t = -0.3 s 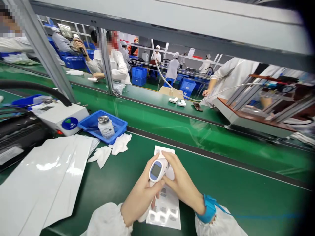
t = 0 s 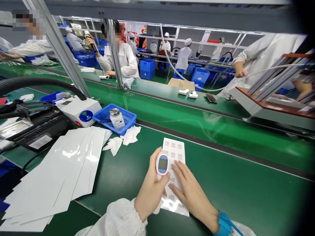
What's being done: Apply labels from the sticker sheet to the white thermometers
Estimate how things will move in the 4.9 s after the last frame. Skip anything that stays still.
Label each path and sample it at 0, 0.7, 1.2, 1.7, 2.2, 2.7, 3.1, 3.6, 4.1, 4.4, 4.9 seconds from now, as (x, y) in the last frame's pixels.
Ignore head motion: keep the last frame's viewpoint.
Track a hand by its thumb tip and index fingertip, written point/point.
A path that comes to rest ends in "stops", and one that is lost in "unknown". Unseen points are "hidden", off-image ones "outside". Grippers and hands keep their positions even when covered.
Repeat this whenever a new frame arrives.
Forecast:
white infrared thermometer: (162, 172) outside outside (72, 181) (165, 172) (166, 169) (167, 168) stops
small clear printed label: hidden hidden hidden hidden hidden (174, 181) (170, 162) stops
left hand: (170, 170)/(160, 149) outside (7, 195)/(12, 195) (85, 177)/(61, 160) (173, 166)/(162, 152) (172, 167)/(165, 151) (176, 172)/(166, 150) (171, 173)/(167, 150) (172, 174)/(166, 151) stops
right hand: (172, 182)/(171, 162) (175, 184)/(172, 171) unknown

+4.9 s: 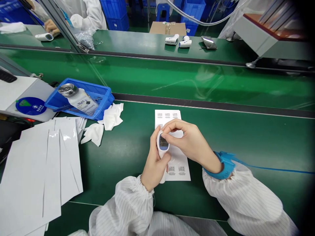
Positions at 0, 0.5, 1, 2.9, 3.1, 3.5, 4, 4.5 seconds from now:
white infrared thermometer: (163, 149) (163, 149) (163, 150) (169, 58) stops
white infrared thermometer: hidden hidden hidden (232, 72) (207, 77) (162, 155) (165, 146) hidden
left hand: (170, 152)/(159, 126) (171, 151)/(159, 127) (163, 146)/(157, 127) unknown
right hand: (165, 134)/(165, 137) (165, 134)/(165, 136) (165, 134)/(164, 136) (225, 69)/(232, 66) (210, 85)/(212, 78) (185, 132)/(181, 121) (177, 122)/(175, 123) (182, 146)/(182, 150)

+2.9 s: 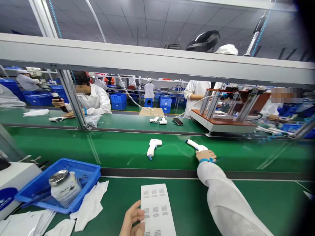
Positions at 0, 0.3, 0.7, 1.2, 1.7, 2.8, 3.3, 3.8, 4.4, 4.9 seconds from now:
white infrared thermometer: (198, 146) (181, 151) outside outside hidden outside outside outside outside (151, 223)
small clear printed label: hidden hidden hidden hidden outside (156, 227) stops
right hand: (192, 144)/(196, 142) (185, 158)/(185, 152) (174, 220)/(167, 203) (166, 203)/(164, 204) outside (159, 218)/(160, 221) (159, 217)/(160, 222) (159, 216)/(159, 222) (158, 216)/(158, 220) (156, 216)/(161, 219)

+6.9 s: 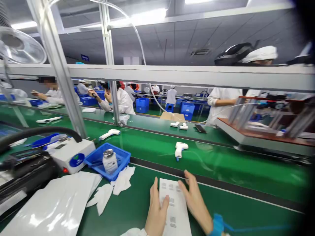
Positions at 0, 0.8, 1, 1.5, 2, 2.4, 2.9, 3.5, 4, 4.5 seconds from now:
white infrared thermometer: hidden hidden hidden (231, 156) (202, 162) (176, 167) (156, 214) (164, 208) (164, 200) (165, 198)
left hand: (165, 193)/(156, 179) (170, 183)/(167, 174) (170, 182)/(168, 173) (169, 179)/(167, 172) (169, 181)/(171, 180) (161, 169)/(166, 165) (165, 211)/(158, 188) (172, 209)/(161, 190) (173, 207)/(164, 187) (175, 212)/(165, 186)
right hand: (180, 179)/(183, 170) (180, 185)/(178, 182) (181, 186)/(179, 183) (199, 185)/(198, 182) unknown

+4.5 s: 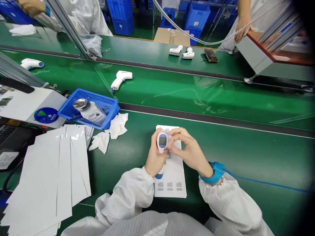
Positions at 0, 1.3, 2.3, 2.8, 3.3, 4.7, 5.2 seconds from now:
white infrared thermometer: (162, 148) (161, 150) (161, 150) (159, 150) (159, 150) (158, 135) (164, 132)
small clear printed label: (168, 144) (163, 141) (162, 140) (161, 140) (160, 140) (158, 133) (166, 128)
left hand: (171, 148)/(161, 129) (167, 148)/(161, 128) (163, 144)/(158, 129) (165, 150)/(158, 129) (165, 151)/(159, 129) (167, 147)/(150, 116) (175, 152)/(153, 98)
right hand: (169, 146)/(170, 148) (165, 136)/(165, 137) (163, 133)/(164, 135) (160, 133)/(159, 135) (163, 139)/(158, 133) (168, 135)/(166, 139) (165, 140)/(163, 143)

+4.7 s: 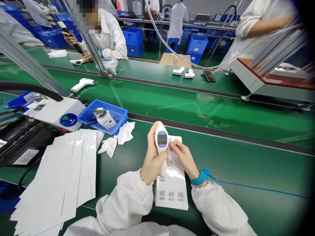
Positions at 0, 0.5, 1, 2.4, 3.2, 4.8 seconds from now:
white infrared thermometer: (161, 143) (168, 140) (166, 138) (135, 99) stops
white infrared thermometer: hidden hidden hidden (232, 106) (170, 152) hidden
small clear printed label: (162, 139) (169, 132) (168, 132) hidden hidden hidden
left hand: (170, 151)/(156, 124) (176, 151)/(161, 109) (171, 141)/(160, 113) (164, 142)/(163, 138) (179, 158)/(174, 131) outside
right hand: (170, 143)/(169, 147) (168, 147)/(166, 151) (160, 169)/(157, 147) (186, 104)/(191, 100) (181, 152)/(175, 143) unknown

